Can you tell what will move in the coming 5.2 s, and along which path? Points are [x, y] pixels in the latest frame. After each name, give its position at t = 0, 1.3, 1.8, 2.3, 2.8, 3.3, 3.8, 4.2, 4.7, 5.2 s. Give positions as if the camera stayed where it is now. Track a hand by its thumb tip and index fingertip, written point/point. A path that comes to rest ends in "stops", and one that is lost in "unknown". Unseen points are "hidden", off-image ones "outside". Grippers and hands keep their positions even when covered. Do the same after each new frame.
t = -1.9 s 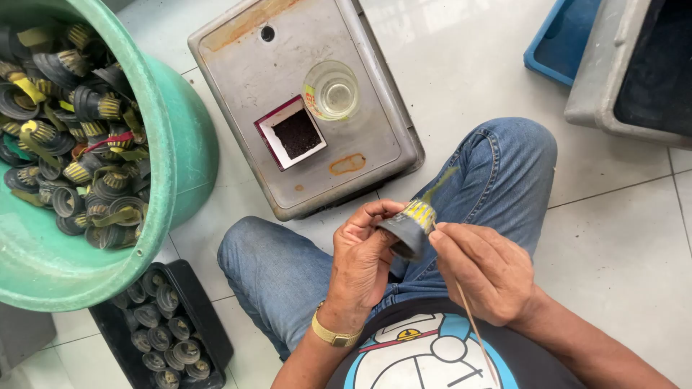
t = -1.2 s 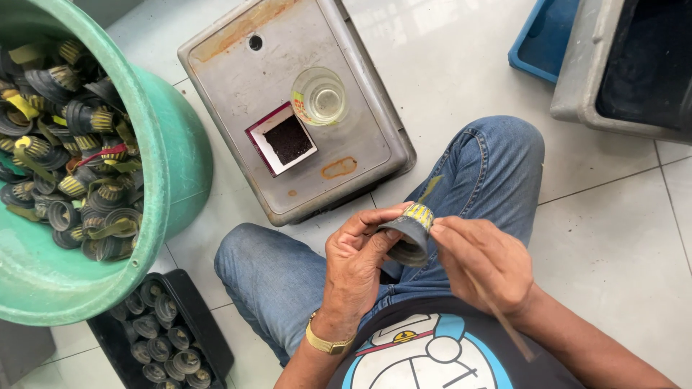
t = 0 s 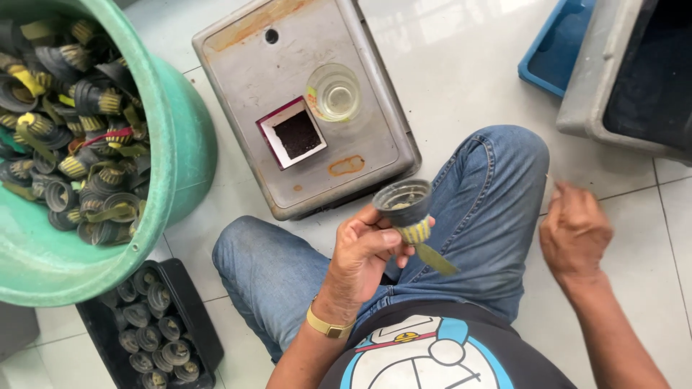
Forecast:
dark plastic net pot with yellow sponge and wick: [407, 210] [418, 219] [425, 219] [425, 217] [426, 214] [428, 216] [407, 242] [403, 250] [404, 256] [418, 248]
thin wooden skewer: [556, 186] [553, 279] [554, 258] [526, 253] [529, 274] [539, 270] [562, 292] [512, 308] [501, 316] [505, 316]
left hand: [392, 235]/[411, 207] [409, 240]/[413, 181] [416, 245]/[411, 177] [424, 244]/[412, 184] [419, 238]/[407, 175] [424, 245]/[417, 179] [401, 261]/[383, 206] [394, 265]/[380, 218] [398, 265]/[390, 225] [392, 258]/[409, 228]
right hand: [555, 193]/[553, 190] [463, 251]/[462, 235] [465, 245]/[463, 231] [450, 246]/[456, 233] [448, 252]/[451, 240] [454, 242]/[457, 230] [486, 281]/[487, 254] [462, 279]/[458, 259] [444, 272]/[443, 255] [441, 274]/[440, 254]

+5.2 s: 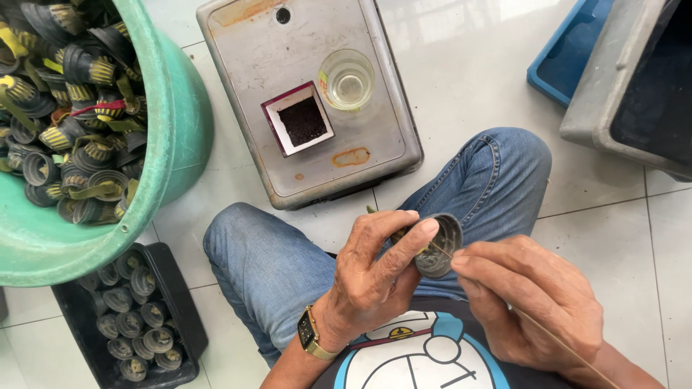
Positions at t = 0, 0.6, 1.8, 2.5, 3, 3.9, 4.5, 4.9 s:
dark plastic net pot with yellow sponge and wick: [436, 244] [437, 244] [437, 240] [440, 245] [438, 244] [441, 245] [438, 244] [430, 285]
thin wooden skewer: [527, 317] [530, 314] [539, 302] [533, 291] [531, 302] [521, 309] [554, 301] [562, 254]
left hand: [404, 253]/[431, 223] [406, 250]/[435, 221] [421, 247]/[429, 217] [409, 250]/[434, 219] [414, 251]/[434, 218] [414, 249]/[437, 219] [415, 249]/[430, 219] [406, 295]/[432, 254]
right hand: [459, 272]/[462, 251] [456, 266]/[460, 251] [465, 259]/[471, 245] [458, 247]/[463, 235] [453, 258]/[457, 247] [458, 266]/[455, 249] [478, 257]/[477, 243] [509, 237]/[500, 226]

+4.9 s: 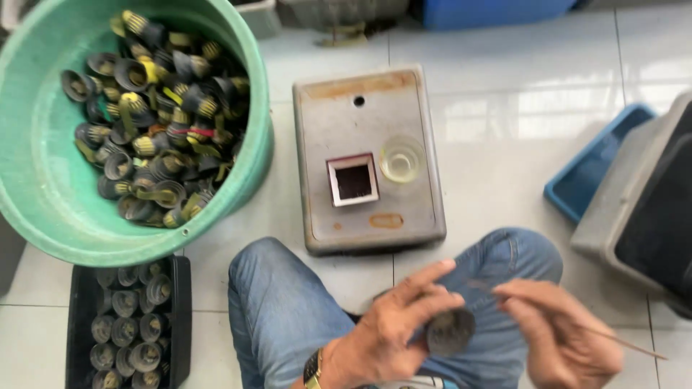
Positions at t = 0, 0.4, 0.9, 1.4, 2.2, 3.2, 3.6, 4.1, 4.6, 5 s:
dark plastic net pot with yellow sponge and wick: [449, 330] [423, 304] [331, 215] [320, 207] [320, 202] [329, 209] [328, 211] [315, 212] [370, 271] [399, 310]
thin wooden skewer: [568, 321] [553, 287] [470, 152] [475, 148] [453, 171] [411, 206] [407, 210] [440, 205] [505, 300] [538, 357]
left hand: [423, 337]/[456, 300] [402, 314]/[424, 272] [319, 237]/[327, 193] [308, 225]/[316, 205] [310, 221]/[308, 180] [311, 224]/[322, 192] [308, 224]/[318, 192] [304, 235]/[310, 188] [366, 299]/[356, 250] [384, 329]/[387, 289]
right hand: [522, 299]/[515, 288] [526, 280]/[520, 273] [455, 155]/[458, 148] [460, 150]/[461, 144] [442, 164]/[446, 158] [400, 203]/[401, 193] [395, 207]/[397, 197] [445, 207]/[438, 205] [499, 297]/[488, 283] [499, 334]/[499, 317]

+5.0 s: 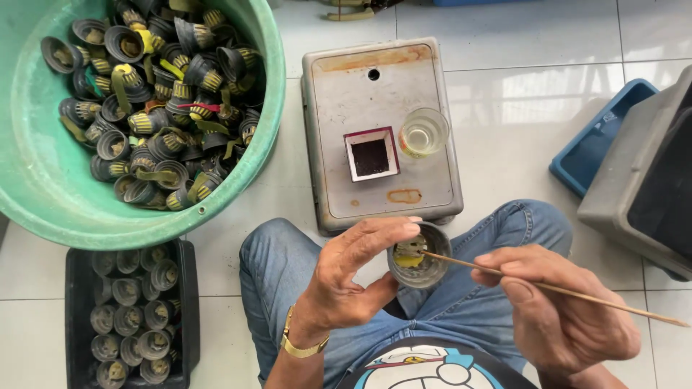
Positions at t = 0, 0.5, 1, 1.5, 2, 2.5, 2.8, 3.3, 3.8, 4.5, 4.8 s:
dark plastic net pot with yellow sponge and wick: [419, 255] [432, 254] [430, 244] [431, 247] [415, 254] [312, 288] [149, 360] [130, 352] [156, 311] hidden hidden
thin wooden skewer: [554, 287] [547, 271] [537, 274] [549, 273] [525, 297] [370, 286] [376, 240] [410, 220] [416, 231] [434, 252] [436, 250]
left hand: [401, 278]/[412, 231] [408, 277]/[427, 231] [403, 264]/[435, 226] [404, 268]/[432, 232] [389, 283]/[408, 245] [304, 327]/[285, 304] [160, 377]/[125, 380] [140, 358]/[92, 353] [171, 320]/[136, 298] [138, 245]/[119, 238] [208, 139]/[200, 134]
right hand: [516, 271]/[515, 256] [520, 253]/[518, 241] [496, 249]/[501, 236] [500, 249]/[511, 240] [474, 283]/[478, 262] [359, 290]/[360, 279] [381, 246]/[388, 242] [412, 226]/[419, 220] [414, 235]/[422, 230] [410, 260]/[411, 255] [414, 261]/[415, 257]

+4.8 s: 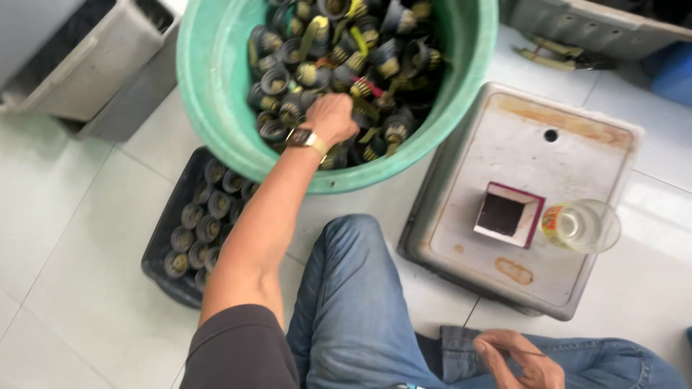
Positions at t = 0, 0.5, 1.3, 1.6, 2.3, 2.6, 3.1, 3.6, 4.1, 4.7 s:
thin wooden skewer: [514, 348] [506, 338] [550, 384] outside outside outside outside outside outside outside
dark plastic net pot with yellow sponge and wick: hidden hidden [405, 192] [507, 351] [545, 348] [544, 311] [552, 337] [562, 359] outside outside
left hand: [349, 125]/[344, 117] [342, 110]/[332, 109] [407, 211]/[419, 173] [499, 379]/[556, 301] [535, 388]/[574, 322] [526, 326]/[547, 275] [534, 336]/[558, 282] outside/[561, 294] outside outside
right hand: [482, 342]/[485, 340] [484, 333]/[485, 331] outside/[529, 386] [507, 386]/[519, 377] outside outside outside outside outside outside

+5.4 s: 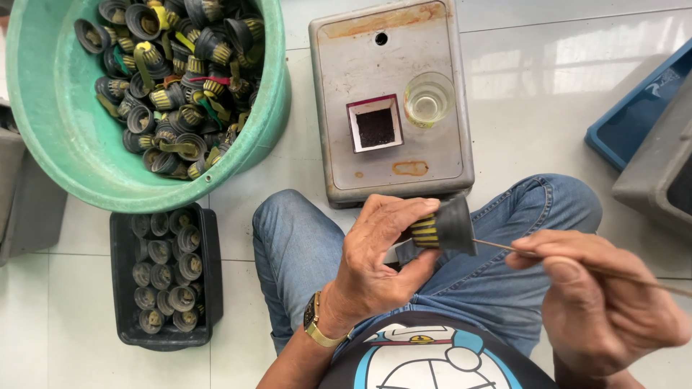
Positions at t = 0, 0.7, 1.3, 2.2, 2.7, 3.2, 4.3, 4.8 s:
thin wooden skewer: [584, 267] [590, 236] [573, 261] [574, 248] [540, 285] [570, 299] outside [676, 311]
dark plastic net pot with yellow sponge and wick: [446, 227] [449, 219] [463, 225] [464, 225] [401, 242] hidden [553, 231] [547, 232]
left hand: [433, 252]/[433, 203] [440, 248]/[431, 205] [450, 253]/[450, 207] [457, 252]/[457, 205] [394, 260]/[401, 231] unknown
right hand: [558, 252]/[552, 245] [610, 235]/[581, 239] [559, 244]/[552, 242] [542, 236]/[536, 229] [512, 276]/[500, 266] [539, 289]/[547, 273] [668, 302]/[671, 285] [631, 281]/[634, 266]

